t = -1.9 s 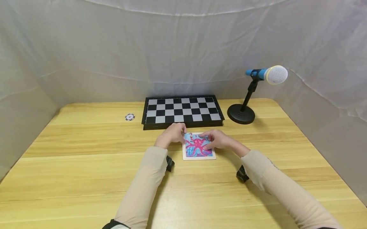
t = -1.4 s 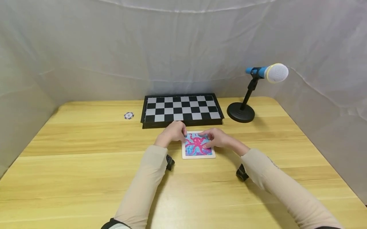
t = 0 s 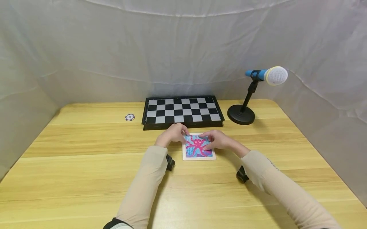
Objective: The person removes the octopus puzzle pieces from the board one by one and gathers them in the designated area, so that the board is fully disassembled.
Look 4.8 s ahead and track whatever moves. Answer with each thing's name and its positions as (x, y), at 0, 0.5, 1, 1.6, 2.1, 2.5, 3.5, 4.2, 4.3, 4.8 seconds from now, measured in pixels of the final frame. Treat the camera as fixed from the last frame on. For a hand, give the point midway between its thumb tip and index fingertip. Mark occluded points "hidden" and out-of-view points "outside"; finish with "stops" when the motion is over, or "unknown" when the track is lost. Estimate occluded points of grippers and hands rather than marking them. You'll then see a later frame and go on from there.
blue and pink corner puzzle piece: (189, 138) (189, 138) (190, 137) (183, 135) (169, 135) (160, 134) (148, 138) stops
left hand: (189, 140) (189, 138) (190, 134) (183, 131) (168, 131) (159, 131) (147, 135) (146, 135) (147, 134) (155, 130)

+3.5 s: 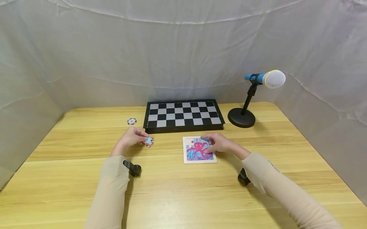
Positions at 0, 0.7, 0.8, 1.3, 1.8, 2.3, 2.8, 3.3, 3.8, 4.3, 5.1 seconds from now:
left hand: (148, 138) (148, 138) (148, 137) (157, 133) (169, 131) (181, 132) (190, 138) (191, 142) stops

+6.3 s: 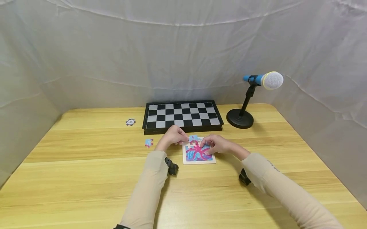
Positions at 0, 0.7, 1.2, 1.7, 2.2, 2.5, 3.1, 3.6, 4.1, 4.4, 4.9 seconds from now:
blue and pink edge puzzle piece: (194, 139) (181, 138) (170, 138) (163, 140) (161, 141) stops
left hand: (189, 139) (177, 138) (165, 139) (159, 141) (156, 141) (155, 138) (165, 134) (177, 134) (189, 136) (194, 138) (199, 141)

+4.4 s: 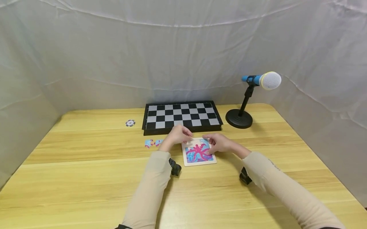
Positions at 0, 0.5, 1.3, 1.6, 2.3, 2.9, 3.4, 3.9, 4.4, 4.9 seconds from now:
mostly blue corner puzzle piece: (205, 142) (205, 142) (205, 142) (204, 142) (204, 141) (204, 140) (199, 140) (192, 138) (182, 137) (177, 139)
left hand: (193, 138) (198, 141) (201, 145) (201, 145) (202, 143) (202, 143) (198, 141) (191, 139) (181, 139) (175, 140)

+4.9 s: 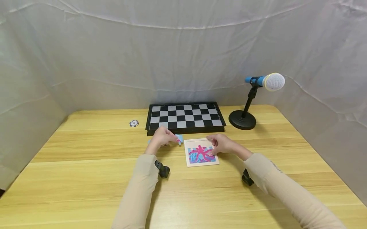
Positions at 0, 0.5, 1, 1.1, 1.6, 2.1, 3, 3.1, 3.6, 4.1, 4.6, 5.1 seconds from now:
left hand: (178, 140) (176, 142) (175, 142) (175, 142) (178, 142) (185, 146) (190, 151) stops
right hand: (209, 145) (209, 145) (209, 145) (209, 145) (208, 146) (207, 146) (206, 147) (205, 148) (205, 150) (205, 151) (207, 153) (204, 155)

